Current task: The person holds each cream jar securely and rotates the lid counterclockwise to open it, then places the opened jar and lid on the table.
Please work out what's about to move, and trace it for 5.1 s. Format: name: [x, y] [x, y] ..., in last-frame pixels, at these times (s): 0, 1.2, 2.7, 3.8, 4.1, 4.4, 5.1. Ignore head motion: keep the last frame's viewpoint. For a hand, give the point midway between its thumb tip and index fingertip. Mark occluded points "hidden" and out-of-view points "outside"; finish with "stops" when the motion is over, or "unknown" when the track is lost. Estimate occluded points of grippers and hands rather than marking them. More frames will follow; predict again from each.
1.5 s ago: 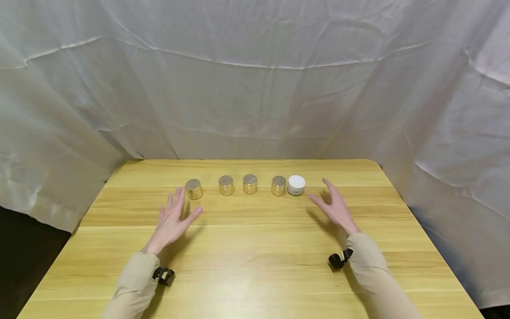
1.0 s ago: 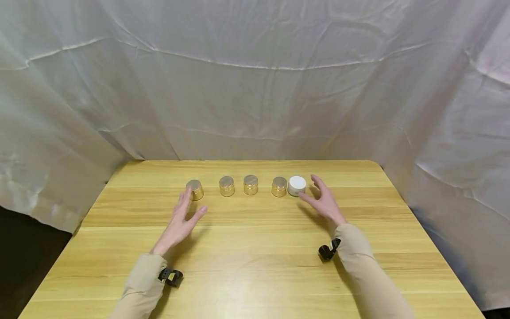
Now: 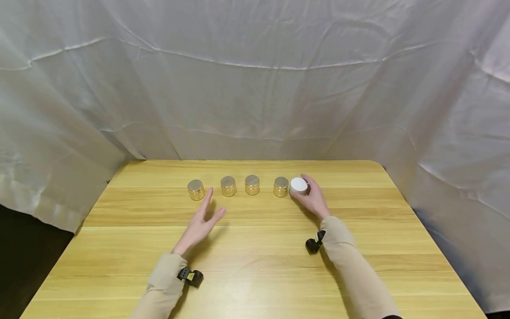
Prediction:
white cream jar body: [298, 191] [291, 209] [260, 214] [252, 220] stops
white jar lid: [299, 184] [292, 202] [267, 211] [260, 218] stops
left hand: [219, 198] [237, 203] [258, 203] [253, 210] [253, 213] stops
right hand: [298, 184] [289, 202] [265, 211] [255, 212] stops

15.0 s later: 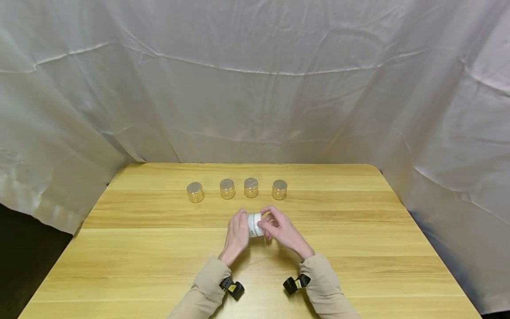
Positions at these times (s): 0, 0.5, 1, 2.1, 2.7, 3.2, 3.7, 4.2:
white cream jar body: [251, 225] [251, 225] [251, 225] [252, 225] [252, 224] [253, 218] [257, 215] [267, 215]
white jar lid: [260, 223] [260, 224] [260, 224] [260, 224] [263, 220] [269, 214] [277, 208] [298, 207]
left hand: [248, 217] [248, 216] [248, 217] [248, 217] [249, 215] [250, 209] [253, 206] [266, 208]
right hand: [260, 221] [261, 218] [260, 219] [261, 218] [263, 215] [270, 207] [278, 203] [299, 203]

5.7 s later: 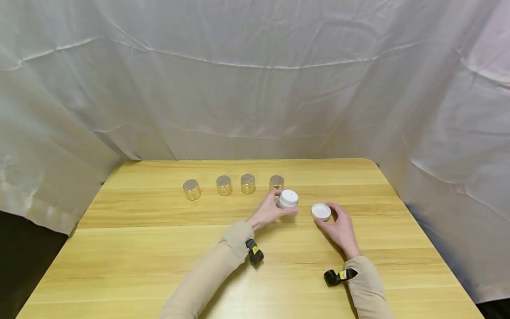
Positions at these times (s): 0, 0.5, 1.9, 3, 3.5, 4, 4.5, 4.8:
white cream jar body: [288, 200] [295, 194] [313, 194] stops
left hand: [292, 200] [299, 194] [317, 193] [321, 188] [320, 187] [303, 184] [249, 205] [235, 207]
right hand: [322, 212] [322, 213] [327, 211] [327, 210] [327, 210] [326, 208] [326, 205] [318, 202]

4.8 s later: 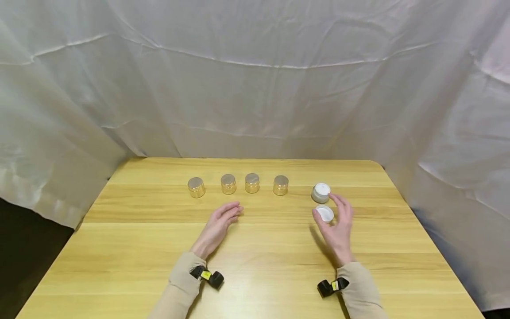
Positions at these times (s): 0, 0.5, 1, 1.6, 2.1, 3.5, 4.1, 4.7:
gold cream jar: [280, 185] [280, 185] [280, 185] [280, 186] [281, 185] [275, 210] [268, 212] [262, 216]
left hand: [239, 207] [238, 209] [238, 211] [238, 211] [238, 211] [251, 206] [255, 207] [257, 207]
right hand: [323, 203] [293, 201] [285, 191] [282, 183] [280, 182] [272, 209] [267, 213] [264, 218]

